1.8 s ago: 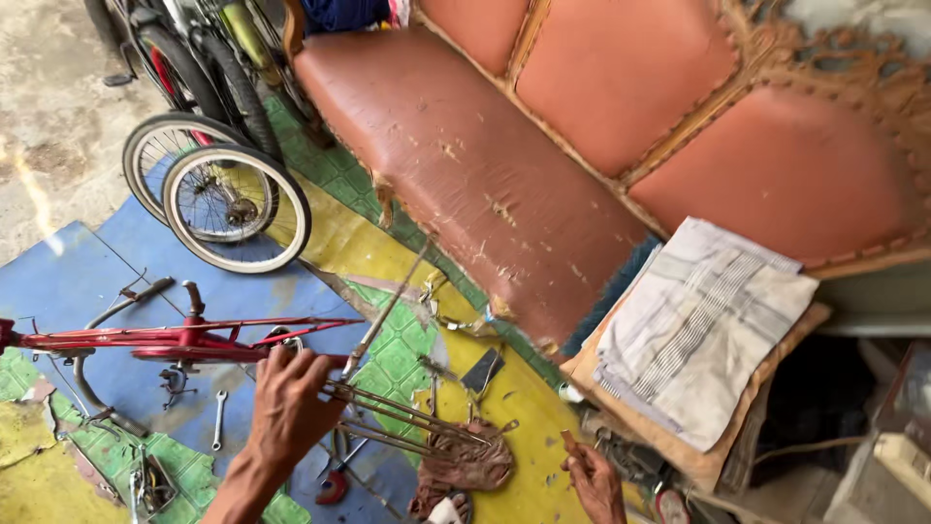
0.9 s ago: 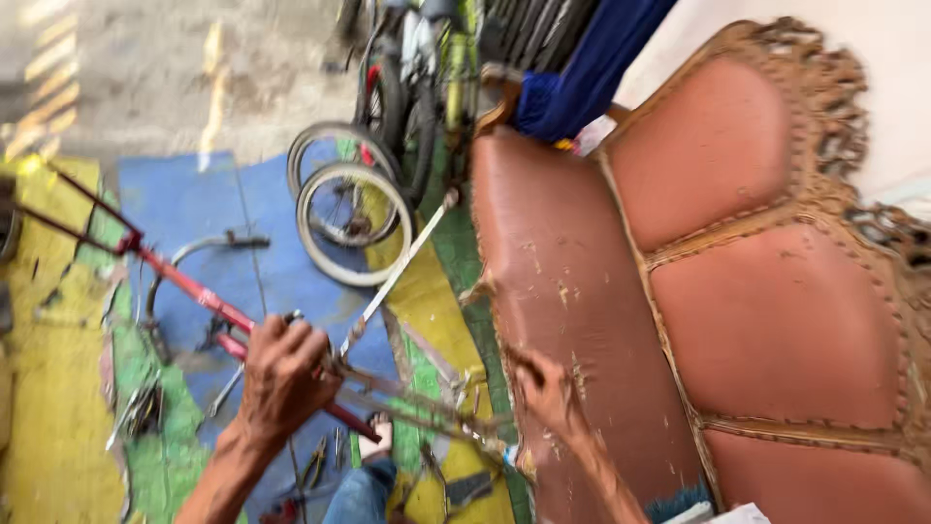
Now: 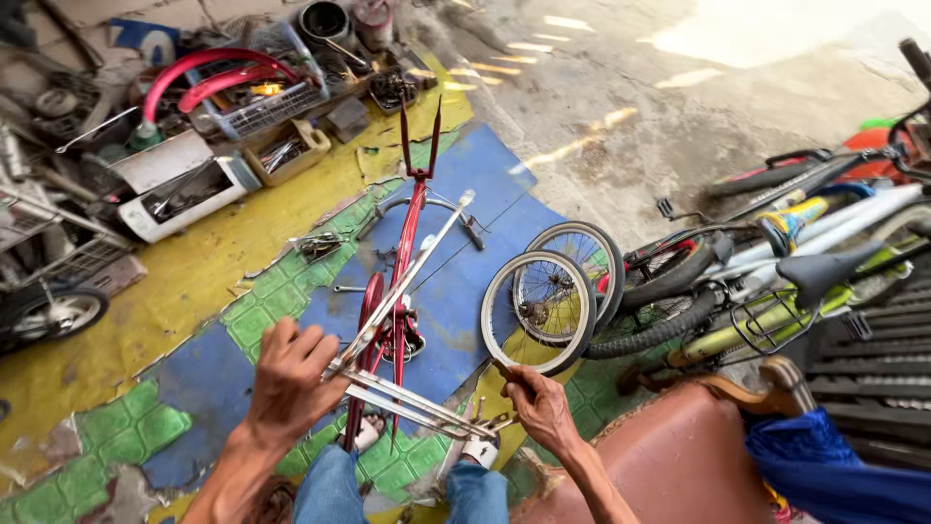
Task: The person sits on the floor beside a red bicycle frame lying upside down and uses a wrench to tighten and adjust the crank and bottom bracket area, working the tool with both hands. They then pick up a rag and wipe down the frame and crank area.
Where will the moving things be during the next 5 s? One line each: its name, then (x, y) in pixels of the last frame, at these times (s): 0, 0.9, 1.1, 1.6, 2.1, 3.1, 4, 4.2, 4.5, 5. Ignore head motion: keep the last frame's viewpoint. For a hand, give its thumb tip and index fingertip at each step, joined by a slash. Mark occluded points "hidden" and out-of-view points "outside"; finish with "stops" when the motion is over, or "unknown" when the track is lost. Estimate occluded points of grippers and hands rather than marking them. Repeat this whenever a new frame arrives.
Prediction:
chrome bicycle luggage rack: (390, 393) (286, 463) (266, 477) (283, 462) (299, 442) (399, 489) (412, 446) (409, 459) (422, 493) (428, 520)
small brown piece of sandpaper: (503, 371) (467, 334) (464, 326) (430, 320) (410, 325) (460, 434) (453, 398) (447, 404) (440, 386) (417, 380)
left hand: (345, 368)/(325, 355) (250, 461)/(224, 468) (229, 478)/(201, 485) (243, 468)/(216, 479) (261, 437)/(250, 456) (364, 498)/(354, 508) (383, 448)/(373, 455) (385, 459)/(374, 470) (393, 490)/(380, 502) (402, 507)/outside
right hand: (512, 382)/(506, 367) (463, 349)/(472, 341) (458, 339)/(475, 333) (424, 332)/(440, 325) (412, 330)/(409, 322) (468, 449)/(460, 430) (463, 404)/(455, 396) (460, 408)/(452, 401) (448, 395)/(435, 385) (434, 393)/(407, 390)

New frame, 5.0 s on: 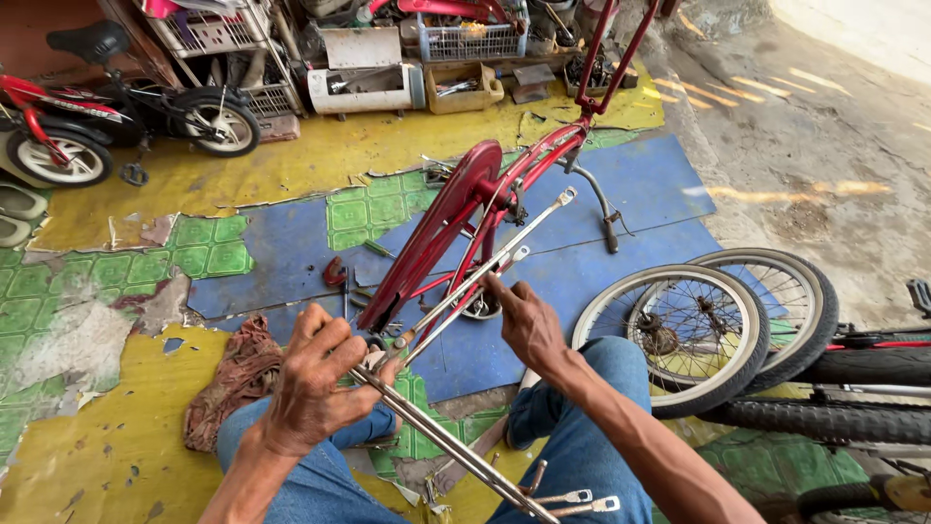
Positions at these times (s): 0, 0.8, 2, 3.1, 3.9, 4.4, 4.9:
chrome bicycle luggage rack: (415, 416) (158, 385) (289, 346) (288, 353) stops
red bicycle frame: (492, 192) (492, 192) (492, 192) (492, 192) (497, 227) (454, 259) (430, 230)
small brown piece of sandpaper: (493, 282) (588, 292) (625, 298) (657, 113) (671, 46) (693, 94) (655, 82)
left hand: (393, 364)/(367, 374) (121, 390)/(76, 434) (400, 359)/(384, 350) unknown
right hand: (504, 312)/(475, 287) (581, 306)/(583, 291) (615, 307)/(630, 303) (648, 114)/(656, 121) (652, 47)/(659, 56) (677, 97)/(678, 107) (643, 84)/(652, 98)

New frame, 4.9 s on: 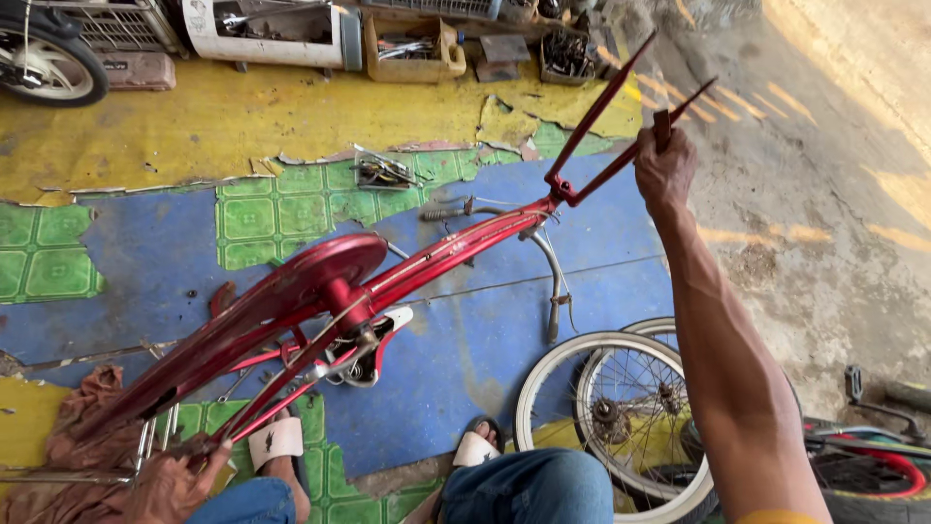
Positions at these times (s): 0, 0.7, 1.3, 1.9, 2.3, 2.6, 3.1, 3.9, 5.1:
red bicycle frame: (346, 298) (375, 307) (368, 361) (370, 440) (371, 421) (364, 337) (369, 332) (362, 347) (363, 347)
small brown piece of sandpaper: (662, 128) (521, 298) (475, 421) (468, 444) (456, 461) (414, 451) (375, 395) (366, 382) (362, 383)
left hand: (220, 449)/(220, 432) (277, 483)/(254, 467) (279, 519)/(246, 483) outside outside (302, 465)/(284, 438) (338, 387)/(326, 389) (350, 404)/(343, 411) (330, 397)/(332, 419)
right hand: (646, 128)/(653, 146) (533, 308)/(524, 303) (476, 440)/(469, 406) (467, 467)/(464, 425) (452, 485)/(450, 446) (413, 469)/(415, 434) (376, 408)/(377, 405) (364, 389)/(360, 399) (354, 388)/(357, 408)

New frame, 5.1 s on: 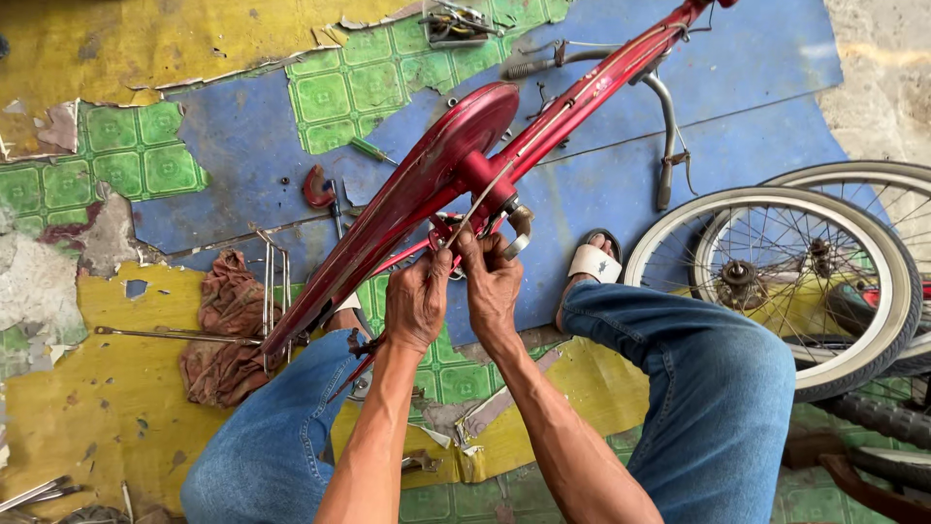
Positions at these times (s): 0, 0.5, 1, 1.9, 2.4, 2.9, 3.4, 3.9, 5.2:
small brown piece of sandpaper: (471, 240) (471, 249) (467, 240) (509, 224) (518, 209) (513, 218) (524, 222) (527, 210) (548, 208)
left hand: (444, 250)/(446, 277) (442, 250)/(446, 265) (444, 253)/(443, 265) (452, 247)/(443, 264) (454, 248)/(446, 263) (460, 243)/(448, 264) (468, 240)/(461, 261) (471, 237)/(465, 259) (488, 238)/(478, 267)
right hand: (464, 245)/(468, 267) (460, 244)/(462, 264) (463, 243)/(457, 243) (539, 242)/(507, 224) (547, 231)/(504, 218) (546, 225)/(512, 222) (563, 228)/(513, 227) (560, 215)/(523, 214) (569, 214)/(537, 208)

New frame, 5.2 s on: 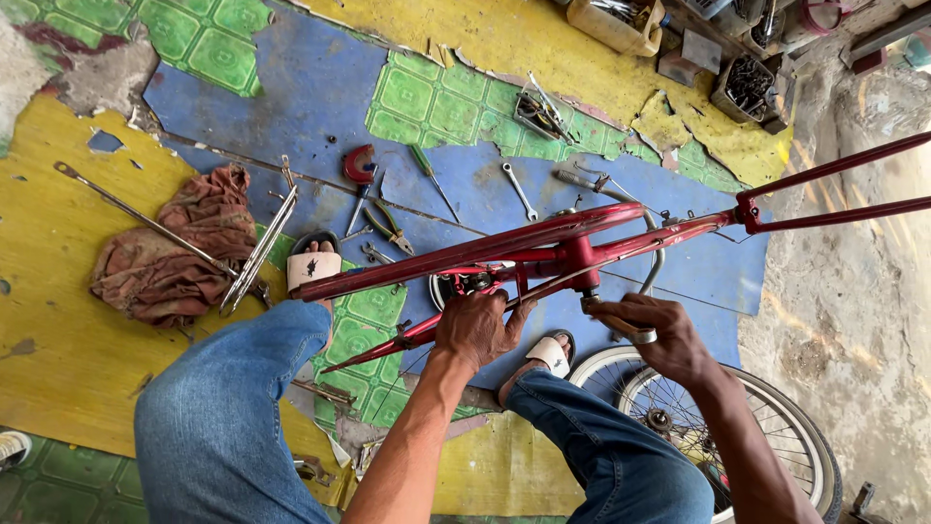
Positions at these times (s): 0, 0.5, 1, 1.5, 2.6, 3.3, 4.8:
red bicycle frame: (575, 256) (576, 255) (577, 257) (577, 259) (556, 256) (538, 251) (566, 263)
small brown piece of sandpaper: (598, 307) (615, 299) (621, 326) (613, 317) (597, 315) (588, 303) (608, 322)
left hand: (532, 302)/(498, 319) (534, 302)/(499, 321) (535, 304)/(502, 319) (535, 305)/(500, 322) (512, 302)/(482, 313) (495, 299)/(464, 305) (523, 306)/(495, 315)
right hand: (614, 321)/(588, 302) (643, 305)/(623, 292) (631, 343)/(610, 329) (632, 335)/(601, 319) (630, 336)/(595, 320) (597, 326)/(574, 310) (634, 338)/(603, 319)

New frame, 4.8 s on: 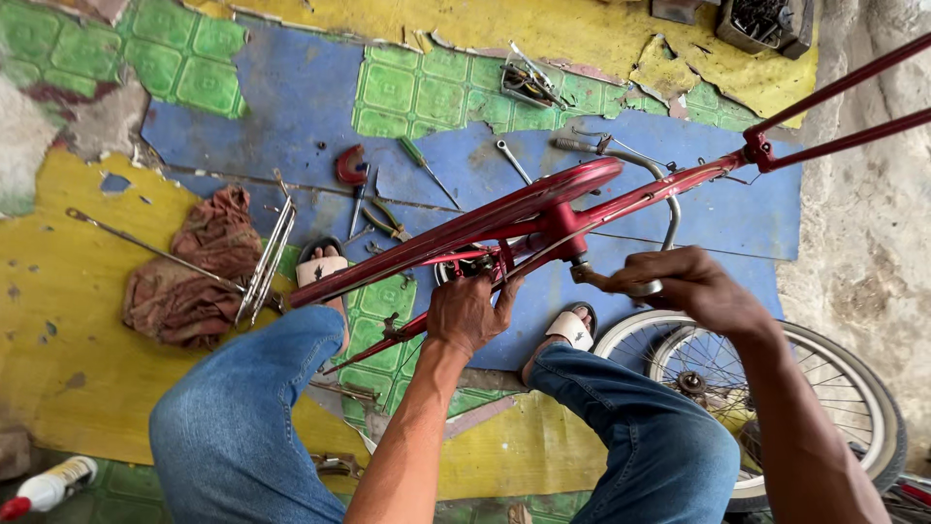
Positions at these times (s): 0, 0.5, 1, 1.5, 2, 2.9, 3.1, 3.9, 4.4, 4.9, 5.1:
small brown piece of sandpaper: (605, 282) (597, 264) (588, 264) (592, 271) (612, 283) (611, 283) (585, 272) (593, 279) (583, 271) (591, 281) (583, 273)
right hand: (635, 295)/(598, 280) (620, 267)/(612, 264) (593, 262)/(606, 259) (631, 288)/(604, 269) (641, 293)/(603, 280) (627, 293)/(594, 280) (614, 293)/(583, 274) (621, 295)/(580, 281) (628, 293)/(577, 275) stops

